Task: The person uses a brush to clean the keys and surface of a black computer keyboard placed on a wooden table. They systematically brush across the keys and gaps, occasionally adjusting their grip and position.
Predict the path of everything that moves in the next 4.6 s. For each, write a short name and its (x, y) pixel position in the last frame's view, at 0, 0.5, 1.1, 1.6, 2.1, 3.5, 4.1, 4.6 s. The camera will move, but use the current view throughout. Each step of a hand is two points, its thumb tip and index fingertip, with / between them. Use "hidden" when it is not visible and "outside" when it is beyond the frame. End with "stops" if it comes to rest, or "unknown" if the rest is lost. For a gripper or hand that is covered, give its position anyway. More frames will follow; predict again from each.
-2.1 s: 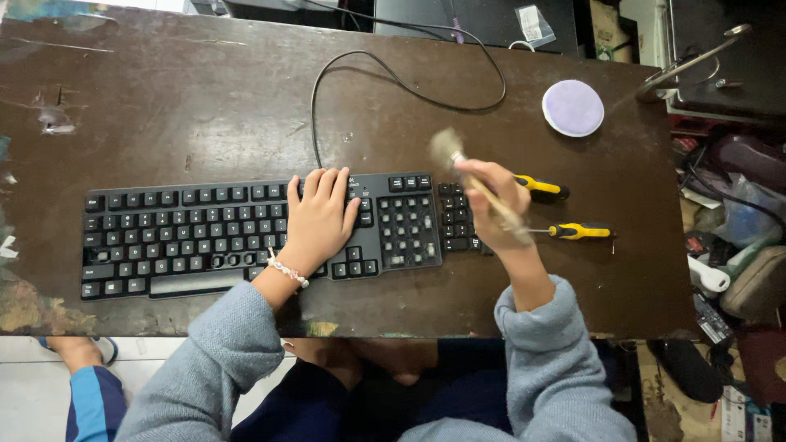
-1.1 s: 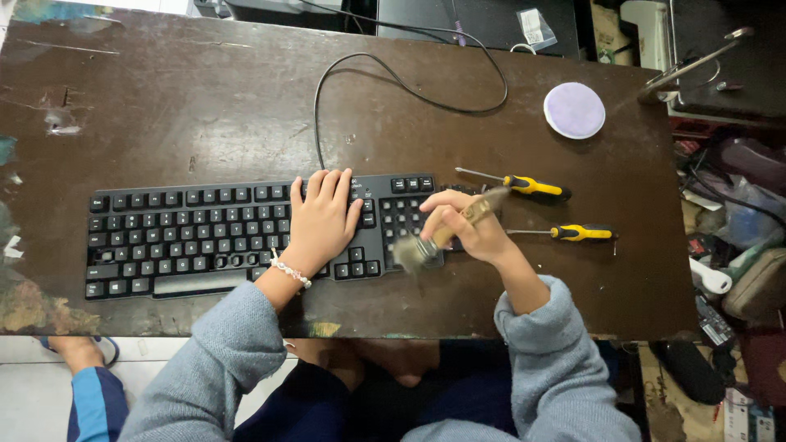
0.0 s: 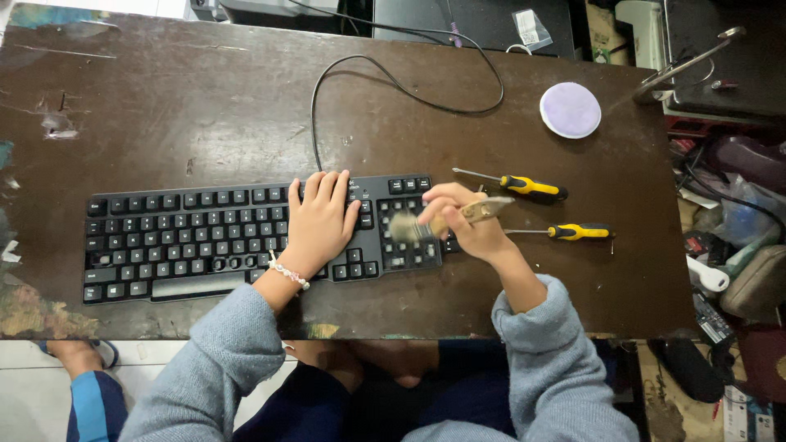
right hand: (444, 210)/(425, 200) (442, 212)/(417, 204) (439, 206)/(422, 195) (445, 202)/(436, 204) (451, 206)/(436, 212) (445, 209)/(427, 204) (424, 208)/(414, 205) (424, 220)/(412, 222)

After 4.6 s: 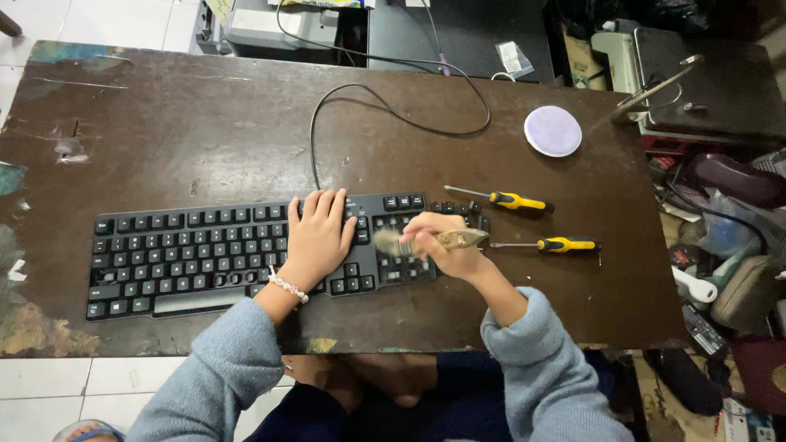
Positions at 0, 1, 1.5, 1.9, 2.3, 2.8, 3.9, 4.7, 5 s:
wooden-handled paintbrush: (431, 242) (432, 248) (429, 247) (425, 258) (424, 258) (429, 250) (434, 226) (472, 214) (461, 203)
right hand: (416, 233)/(406, 236) (421, 235)/(408, 236) (420, 233)/(408, 236) (411, 249)/(400, 258) (411, 249)/(398, 257) (414, 236)/(406, 247) (420, 215)/(411, 216) (458, 199)/(448, 204) (441, 200)/(436, 196)

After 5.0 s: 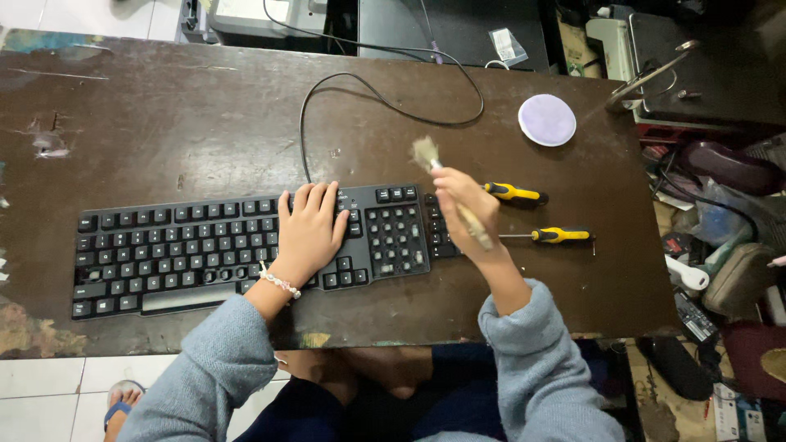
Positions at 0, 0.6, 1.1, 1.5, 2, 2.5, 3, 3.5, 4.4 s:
wooden-handled paintbrush: (454, 194) (404, 238) (417, 238) (417, 233) (435, 241) (426, 255) (453, 210) (447, 214) (421, 245)
right hand: (434, 191)/(429, 187) (386, 252)/(380, 242) (403, 243)/(398, 251) (403, 231)/(405, 247) (413, 238)/(412, 257) (398, 257)/(408, 275) (439, 201)/(430, 210) (432, 196)/(426, 220) (399, 237)/(401, 260)

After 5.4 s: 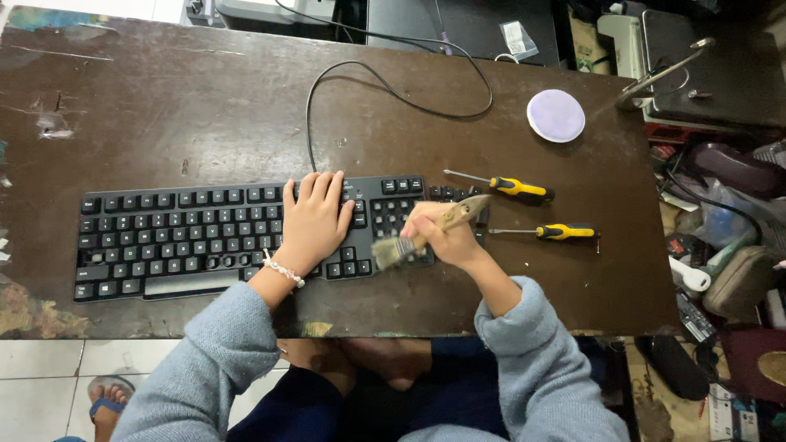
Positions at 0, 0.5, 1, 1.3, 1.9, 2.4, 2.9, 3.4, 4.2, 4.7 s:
wooden-handled paintbrush: (431, 228) (428, 218) (427, 212) (442, 212) (427, 223) (436, 232) (446, 223) (464, 202) (440, 231) (432, 217)
right hand: (412, 214)/(412, 239) (409, 207)/(410, 219) (413, 202)/(412, 214) (429, 195)/(423, 208) (410, 214)/(412, 228) (418, 220)/(419, 243) (431, 206)/(425, 229) (450, 183)/(443, 198) (421, 214)/(415, 235) (415, 205)/(413, 216)

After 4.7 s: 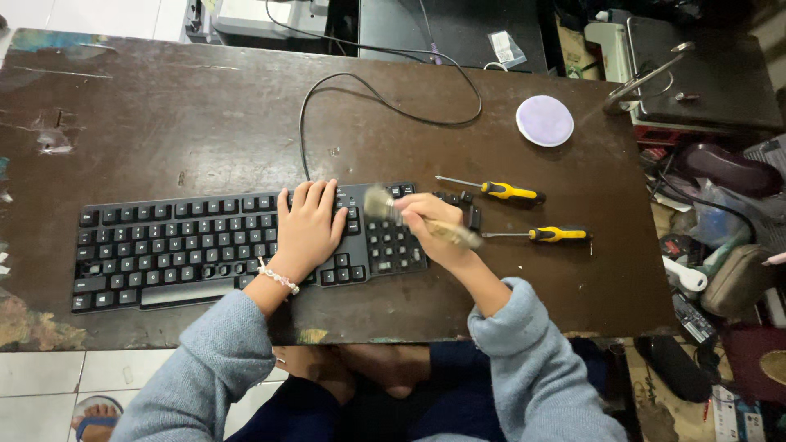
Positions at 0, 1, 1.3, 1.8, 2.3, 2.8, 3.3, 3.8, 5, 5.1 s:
wooden-handled paintbrush: (422, 221) (419, 248) (420, 242) (421, 243) (413, 242) (428, 237) (428, 238) (447, 227) (484, 232) (540, 209)
right hand: (405, 210)/(404, 221) (397, 239)/(398, 259) (402, 231)/(400, 252) (401, 234)/(396, 250) (398, 232)/(387, 242) (406, 222)/(398, 233) (409, 226)/(399, 228) (431, 210)/(420, 221) (472, 216)/(446, 215) (540, 182)/(513, 173)

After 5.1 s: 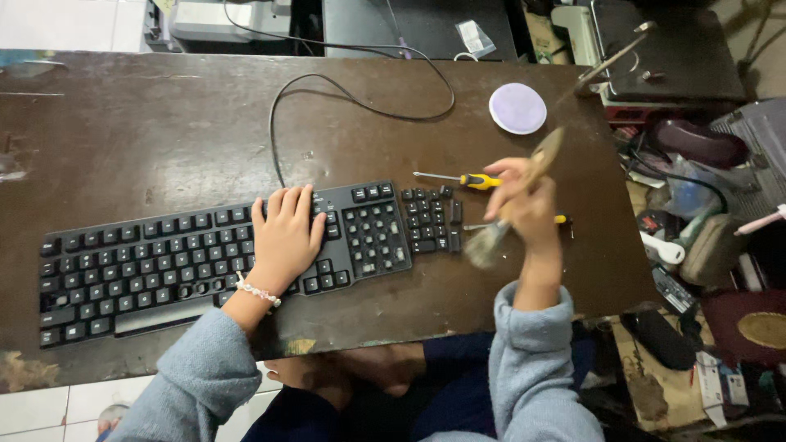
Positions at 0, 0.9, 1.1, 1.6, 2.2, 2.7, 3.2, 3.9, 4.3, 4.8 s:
wooden-handled paintbrush: (516, 200) (474, 241) (470, 243) (417, 247) (426, 204) (405, 240) (405, 245) stops
long black keycap: (454, 242) (456, 243) (454, 245) (382, 236) (348, 215) (344, 214) (345, 218) (344, 219) (343, 213) (339, 211)
left hand: (323, 217)/(310, 187) (401, 252)/(406, 229) (398, 254)/(403, 231) (391, 242)/(390, 216) (363, 220)/(349, 202) (357, 221)/(335, 196) (359, 223)/(340, 196) (358, 224)/(351, 191) (356, 216)/(348, 189) (337, 206)/(354, 200)
right hand: (513, 173)/(486, 166) (458, 255)/(461, 225) (456, 258)/(458, 230) (396, 246)/(393, 230) (431, 212)/(433, 173) (399, 249)/(403, 225) (398, 255)/(399, 232) (402, 261)/(399, 237) (398, 263)/(394, 240) (406, 270)/(400, 243)

